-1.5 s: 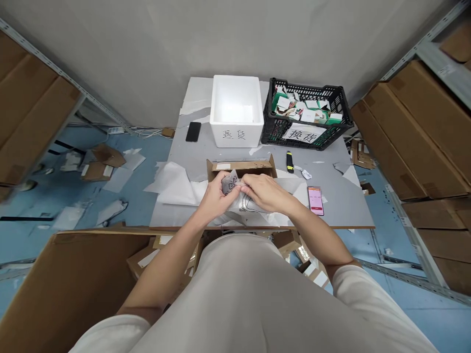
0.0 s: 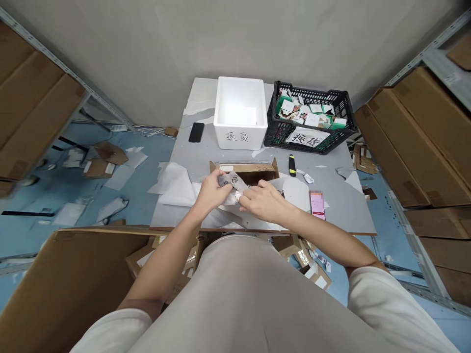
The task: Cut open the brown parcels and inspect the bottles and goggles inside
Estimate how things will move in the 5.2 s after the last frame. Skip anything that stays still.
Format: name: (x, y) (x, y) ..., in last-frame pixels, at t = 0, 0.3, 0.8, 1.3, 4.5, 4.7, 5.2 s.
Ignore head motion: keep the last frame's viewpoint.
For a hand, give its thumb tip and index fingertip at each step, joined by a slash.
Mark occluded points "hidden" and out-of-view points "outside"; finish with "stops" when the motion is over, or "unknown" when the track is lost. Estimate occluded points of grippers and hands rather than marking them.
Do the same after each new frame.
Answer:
printed plastic goggles bag: (247, 193) (251, 199) (248, 189) (244, 184) hidden (185, 169) (185, 169)
clear safety goggles: hidden (241, 206) (248, 198) (248, 189) (267, 150) (262, 149) (253, 165)
left hand: (228, 187)/(228, 180) (224, 197)/(226, 191) (233, 193)/(234, 184) (238, 177)/(241, 175) unknown
right hand: (240, 206)/(246, 204) (254, 217)/(260, 217) (260, 208)/(266, 201) (253, 187)/(245, 182) (300, 133)/(288, 136) (293, 130)/(282, 134) (288, 160)/(283, 151)

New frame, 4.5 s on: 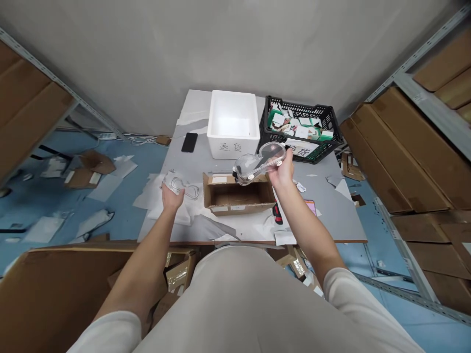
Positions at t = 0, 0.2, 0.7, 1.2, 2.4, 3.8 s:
clear safety goggles: (259, 163) (254, 161) (245, 179) (242, 184) stops
right hand: (290, 146)/(279, 150) (283, 144)/(273, 148) (279, 174)/(274, 165) (273, 184)/(271, 177) (279, 174)/(279, 192) (252, 218)/(257, 178)

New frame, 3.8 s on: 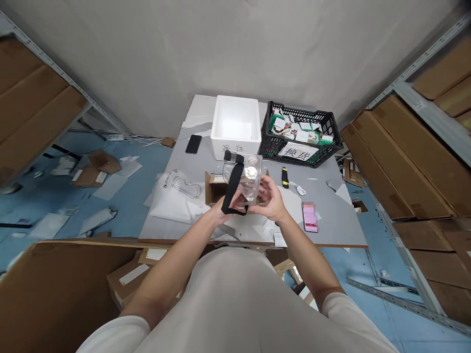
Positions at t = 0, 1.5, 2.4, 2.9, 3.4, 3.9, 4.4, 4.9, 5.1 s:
clear safety goggles: (244, 180) (244, 156) (235, 139) hidden hidden hidden hidden hidden hidden
brown cardboard parcel with handwriting: (228, 193) (228, 193) (236, 178) (238, 190) (241, 192) (243, 195) (243, 197) (241, 196) (241, 188)
right hand: (250, 213)/(257, 176) (262, 167)/(260, 148) (242, 140)/(243, 139) (279, 204)/(278, 197) (264, 214)/(264, 210) (271, 212)/(268, 211) (267, 218)/(268, 216) (270, 193)/(270, 198) (268, 185)/(268, 191)

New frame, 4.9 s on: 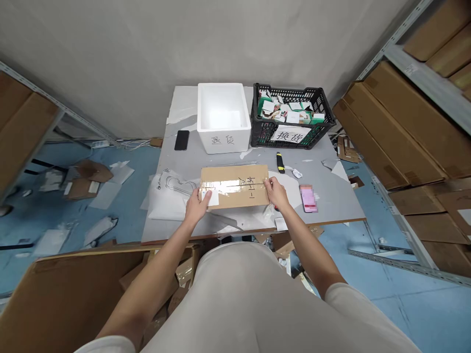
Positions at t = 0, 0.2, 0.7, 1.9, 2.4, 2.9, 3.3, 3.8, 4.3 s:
brown cardboard parcel with handwriting: (235, 186) (234, 180) (230, 177) (233, 177) stops
red and black utility knife: (272, 194) (272, 194) (272, 194) (271, 193) (264, 149) (213, 174) (214, 173) (215, 174) (239, 171)
left hand: (210, 191)/(204, 188) (211, 182)/(207, 182) (208, 179)/(205, 180) (217, 183)/(204, 182) (229, 199)/(228, 186) (224, 197)/(226, 186) stops
right hand: (265, 180)/(266, 184) (263, 172)/(264, 178) (255, 169)/(258, 175) (270, 200)/(274, 195) (257, 165)/(253, 152) (224, 168)/(216, 164) (227, 173)/(213, 174) (228, 174)/(214, 175) (250, 171)/(238, 173)

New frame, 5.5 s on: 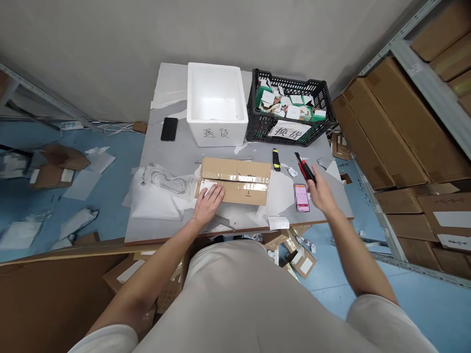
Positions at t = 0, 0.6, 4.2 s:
white foam wrap sheet: (155, 198) (155, 198) (149, 213)
printed plastic goggles bag: (166, 181) (166, 181) (124, 186)
red and black utility knife: (306, 170) (271, 192) (277, 204)
left hand: (218, 199)/(227, 189) (217, 204)/(225, 192) (146, 203)/(144, 202)
right hand: (309, 183)/(305, 171) (272, 203)/(274, 193) (257, 186)/(262, 175)

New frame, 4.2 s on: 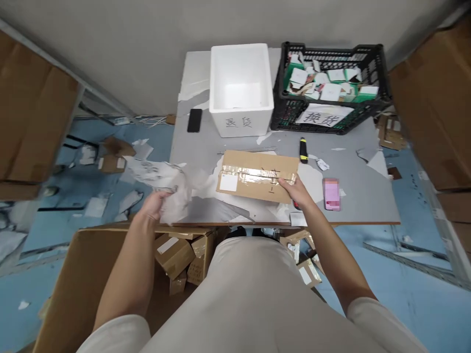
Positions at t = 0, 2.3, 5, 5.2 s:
brown cardboard parcel with handwriting: (258, 176) (336, 277) hidden hidden
brown parcel with white label: hidden hidden (166, 278) (135, 303)
left hand: (172, 190)/(171, 188) (342, 243)/(333, 232) (155, 309)/(166, 295) (115, 350)/(129, 327)
right hand: (280, 179)/(286, 167) (364, 252)/(364, 250) (161, 259)/(168, 255) (134, 276)/(143, 271)

